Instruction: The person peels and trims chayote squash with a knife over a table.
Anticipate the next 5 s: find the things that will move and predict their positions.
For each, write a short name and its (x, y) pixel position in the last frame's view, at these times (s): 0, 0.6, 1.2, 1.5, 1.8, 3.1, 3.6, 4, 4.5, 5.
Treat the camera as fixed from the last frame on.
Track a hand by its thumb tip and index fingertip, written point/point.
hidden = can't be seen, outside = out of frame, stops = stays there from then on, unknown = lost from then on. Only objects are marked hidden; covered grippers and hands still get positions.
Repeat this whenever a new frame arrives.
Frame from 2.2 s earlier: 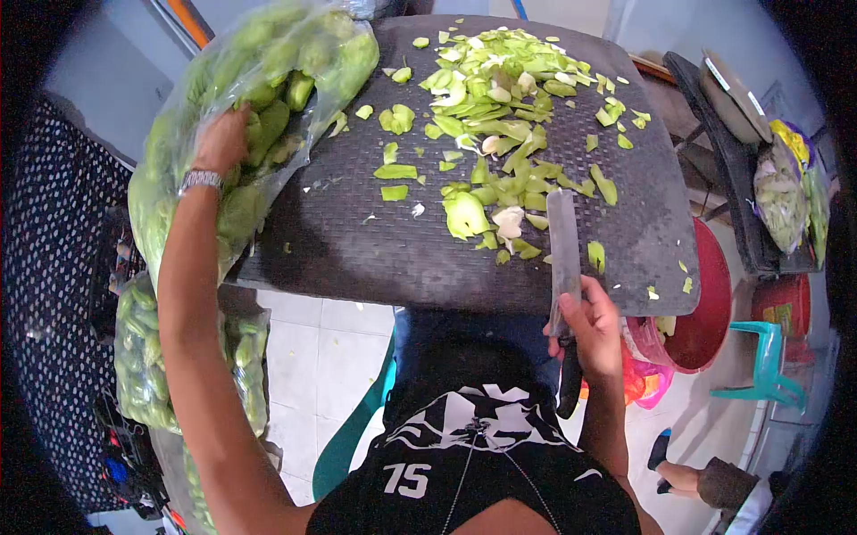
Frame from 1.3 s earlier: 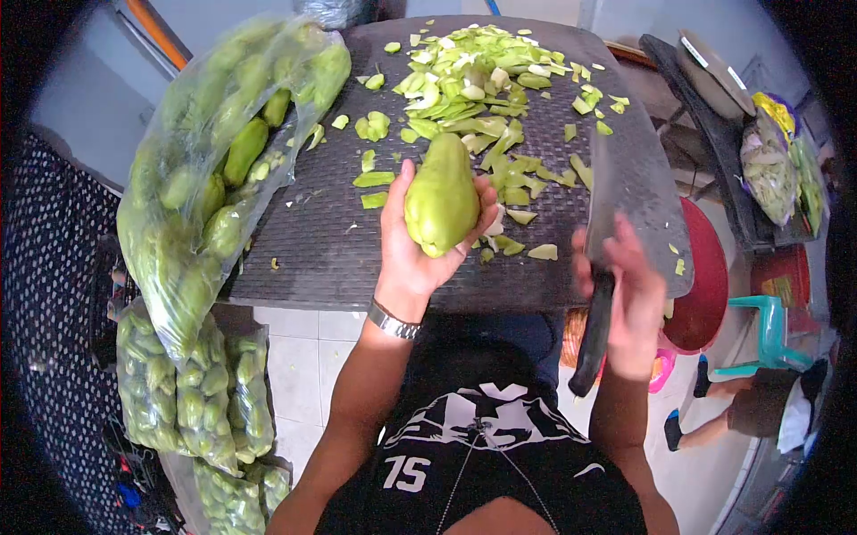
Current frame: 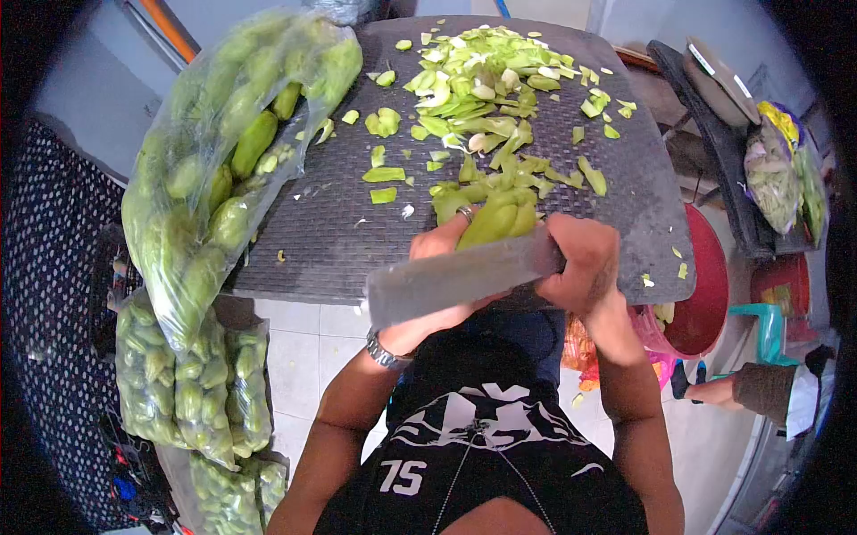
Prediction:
large kitchen knife with black handle: (475, 273) (547, 181) (538, 207) (484, 269) (517, 252) (550, 190) (483, 267) (515, 220) (485, 252) (537, 195)
green chayote squash: (493, 238) (444, 234) (450, 218) (487, 247) (491, 269) (483, 245) (483, 241) (499, 257) (489, 239) (475, 262)
left hand: (495, 285)/(478, 218) (438, 198)/(469, 215) (420, 212)/(479, 184) (473, 257)/(510, 258) (472, 295)/(523, 277) (493, 279)/(491, 221) (511, 267)/(464, 203) (516, 303)/(481, 229) (506, 285)/(473, 215) (495, 298)/(481, 242)
right hand: (543, 260)/(557, 245) (566, 223)/(588, 239) (550, 229)/(569, 242) (553, 274)/(561, 258) (569, 253)/(576, 239) (581, 239)/(596, 243) (550, 282)/(560, 265) (566, 239)/(575, 231) (552, 260)/(558, 253) (578, 222)/(589, 222)

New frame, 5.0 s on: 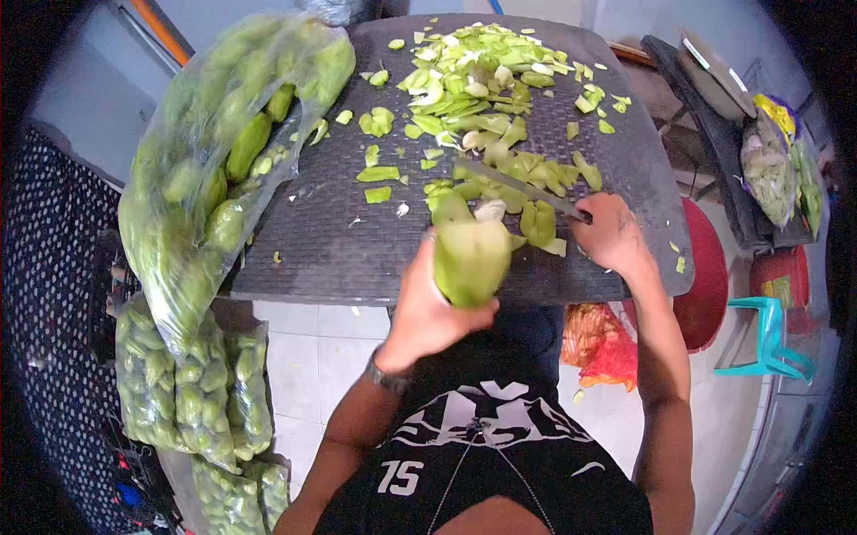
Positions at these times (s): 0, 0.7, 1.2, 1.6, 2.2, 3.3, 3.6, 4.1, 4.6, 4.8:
large kitchen knife with black handle: (532, 191) (548, 191) (488, 236) (461, 288) (476, 259) (538, 160) (446, 272) (440, 289) (445, 285) (446, 285)
green chayote squash: (470, 259) (452, 218) (479, 245) (475, 244) (480, 254) (448, 238) (450, 228) (454, 229) (466, 231) (468, 229)
left hand: (491, 295)/(475, 239) (363, 212)/(420, 184) (433, 225)/(475, 213) (442, 228)/(484, 217) (459, 241)/(489, 229) (409, 211)/(455, 212) (417, 208)/(464, 205) (426, 208)/(469, 205) (431, 217)/(474, 207) (432, 212)/(471, 201)
right hand: (574, 218)/(585, 217) (554, 227)/(569, 240) (516, 269)/(546, 231) (496, 319)/(511, 235) (516, 295)/(532, 208) (561, 172)/(546, 205) (488, 309)/(518, 217) (489, 325)/(487, 242) (491, 315)/(500, 222) (489, 317)/(500, 224)

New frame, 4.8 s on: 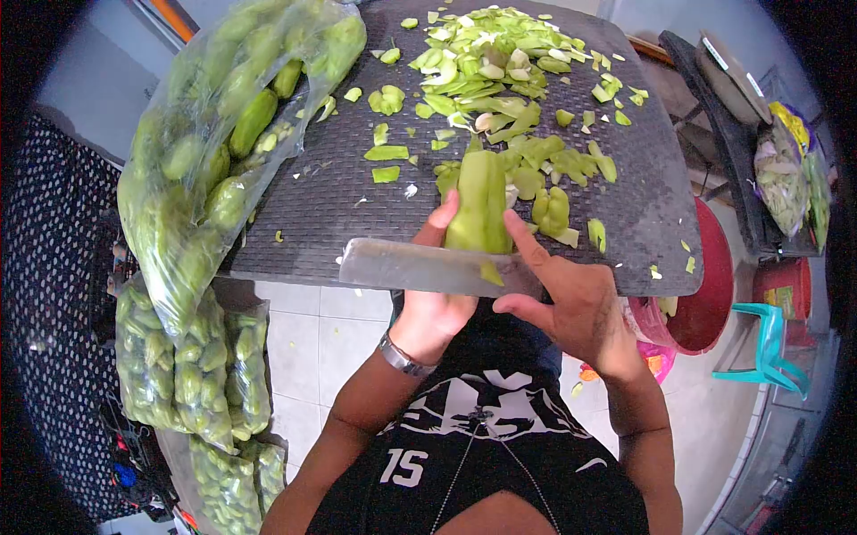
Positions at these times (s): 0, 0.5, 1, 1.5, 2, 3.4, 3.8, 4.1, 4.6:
large kitchen knife with black handle: (455, 272) (455, 273) (474, 245) (495, 220) (539, 162) (460, 259) (474, 238) stops
green chayote squash: (479, 214) (479, 219) (482, 239) (471, 250) (434, 221) (468, 211) (473, 223) (473, 230) (474, 218)
left hand: (443, 194)/(484, 184) (448, 202)/(483, 191) (438, 221)/(480, 214) (442, 225)/(487, 224) (402, 192)/(443, 185) (435, 186)/(475, 178) (434, 199)/(479, 192) (436, 203)/(484, 197) (435, 193)/(482, 197)
right hand: (498, 308)/(515, 210) (497, 307)/(510, 209) (518, 284)/(543, 186) (530, 247)/(543, 176) (572, 176)/(544, 207) (502, 297)/(505, 208) (518, 277)/(534, 190) (516, 271)/(539, 180) (515, 265)/(532, 178)

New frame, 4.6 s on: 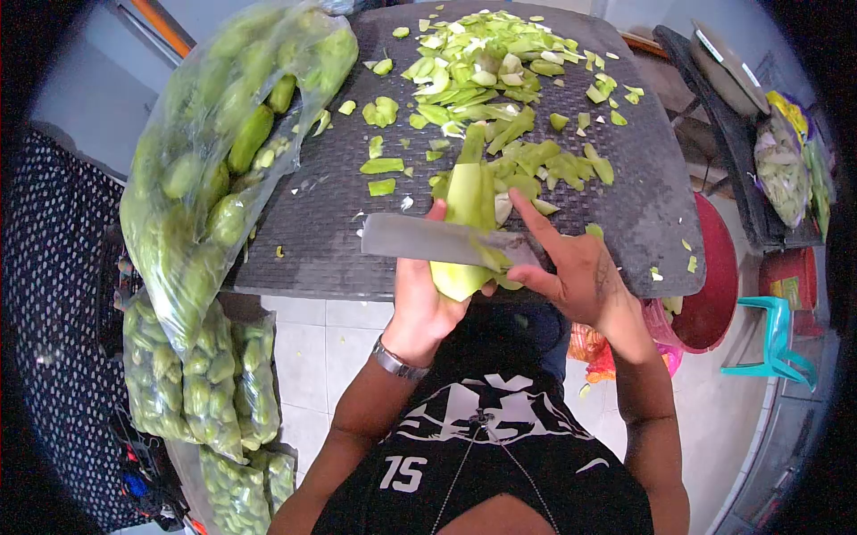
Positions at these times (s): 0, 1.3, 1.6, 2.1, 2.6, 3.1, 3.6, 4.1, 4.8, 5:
large kitchen knife with black handle: (466, 245) (446, 249) (446, 281) (491, 209) (476, 202) (546, 160) (448, 261) (462, 255) (459, 270) (482, 226)
green chayote squash: (467, 230) (462, 217) (467, 216) (455, 245) (459, 244) (419, 237) (463, 222) (473, 227) (476, 220) (476, 235)
left hand: (428, 207)/(475, 208) (424, 208)/(453, 185) (434, 193)/(474, 190) (426, 217)/(467, 210) (426, 214)/(474, 212) (372, 207)/(430, 202) (429, 191)/(473, 186) (441, 201)/(479, 196) (435, 199)/(475, 193) (436, 203)/(470, 197)
right hand: (509, 275)/(524, 187) (490, 286)/(519, 206) (491, 311)/(512, 224) (527, 249)/(553, 196) (515, 230)/(533, 193) (578, 177)/(576, 205) (491, 295)/(527, 225) (511, 284)/(546, 223) (497, 295)/(537, 235) (519, 265)/(554, 219)

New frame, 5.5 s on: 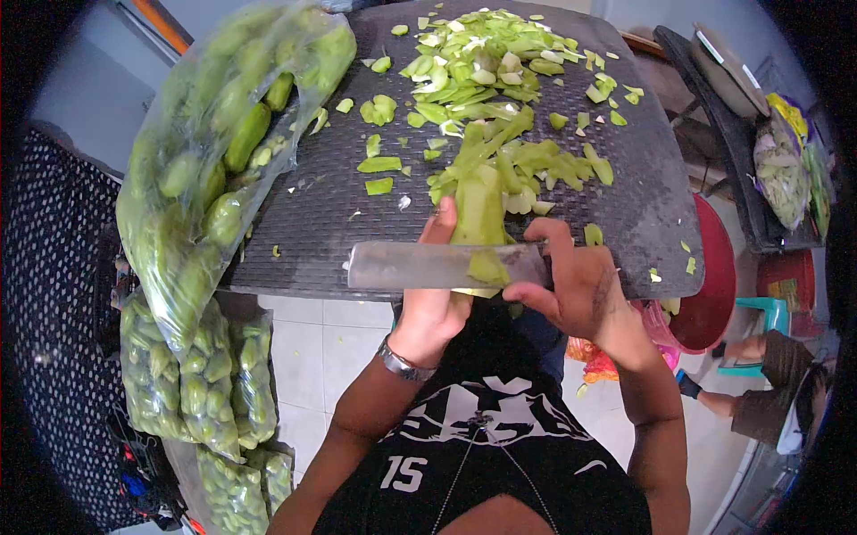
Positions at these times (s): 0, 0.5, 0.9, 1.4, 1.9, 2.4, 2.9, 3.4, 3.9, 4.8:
large kitchen knife with black handle: (462, 266) (534, 173) (501, 217) (539, 182) (625, 166) (450, 275) (503, 182) (450, 242) (482, 208) (442, 274)
green chayote squash: (479, 225) (459, 245) (456, 222) (455, 215) (447, 214) (455, 214) (466, 241) (467, 218) (472, 243) (461, 222)
left hand: (438, 202)/(467, 195) (426, 211)/(475, 217) (424, 195)/(458, 189) (424, 190)/(463, 191) (415, 187)/(451, 189) (417, 191)/(466, 191) (425, 209)/(472, 205) (431, 194)/(471, 188) (431, 214)/(480, 212) (426, 193)/(469, 188)
right hand: (507, 293)/(539, 227) (567, 205)/(587, 185) (540, 245)/(562, 231) (558, 196)/(538, 224) (662, 162)/(602, 174) (482, 309)/(521, 239) (535, 226)/(559, 215) (487, 281)/(530, 239) (520, 243)/(556, 205) (487, 307)/(520, 262)

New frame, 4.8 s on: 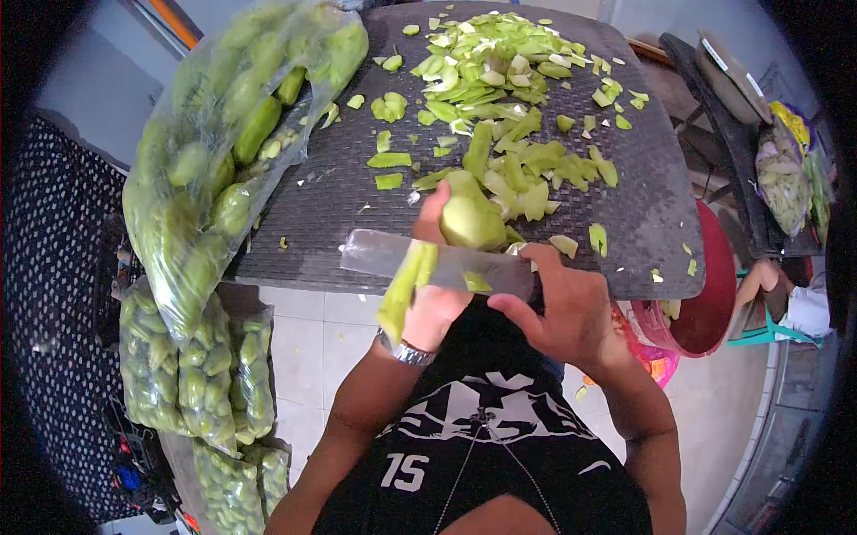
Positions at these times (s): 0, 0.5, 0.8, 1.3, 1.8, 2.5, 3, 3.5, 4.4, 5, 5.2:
large kitchen knife with black handle: (453, 266) (447, 270) (448, 263) (459, 244) (497, 201) (463, 271) (545, 164) (464, 240) (458, 260) (459, 259) (491, 200)
green chayote squash: (471, 217) (472, 217) (472, 213) (478, 212) (487, 242) (484, 211) (472, 233) (469, 211) (476, 205) (478, 213) (475, 237)
left hand: (439, 187)/(480, 184) (443, 184)/(481, 184) (442, 199)/(471, 187) (442, 188)/(476, 182) (455, 199)/(492, 192) (453, 180)/(491, 180) (442, 198)/(489, 199) (434, 183)/(474, 182) (448, 181)/(489, 181) (442, 187)/(481, 176) (444, 205)/(486, 205)
right hand: (496, 300)/(528, 257) (488, 307)/(526, 252) (494, 292)/(528, 247) (509, 278)/(539, 250) (534, 247)/(561, 225) (512, 293)/(533, 249) (569, 193)/(572, 205) (513, 274)/(534, 247) (505, 288)/(530, 249) (514, 280)/(531, 243) (539, 232)/(560, 202)

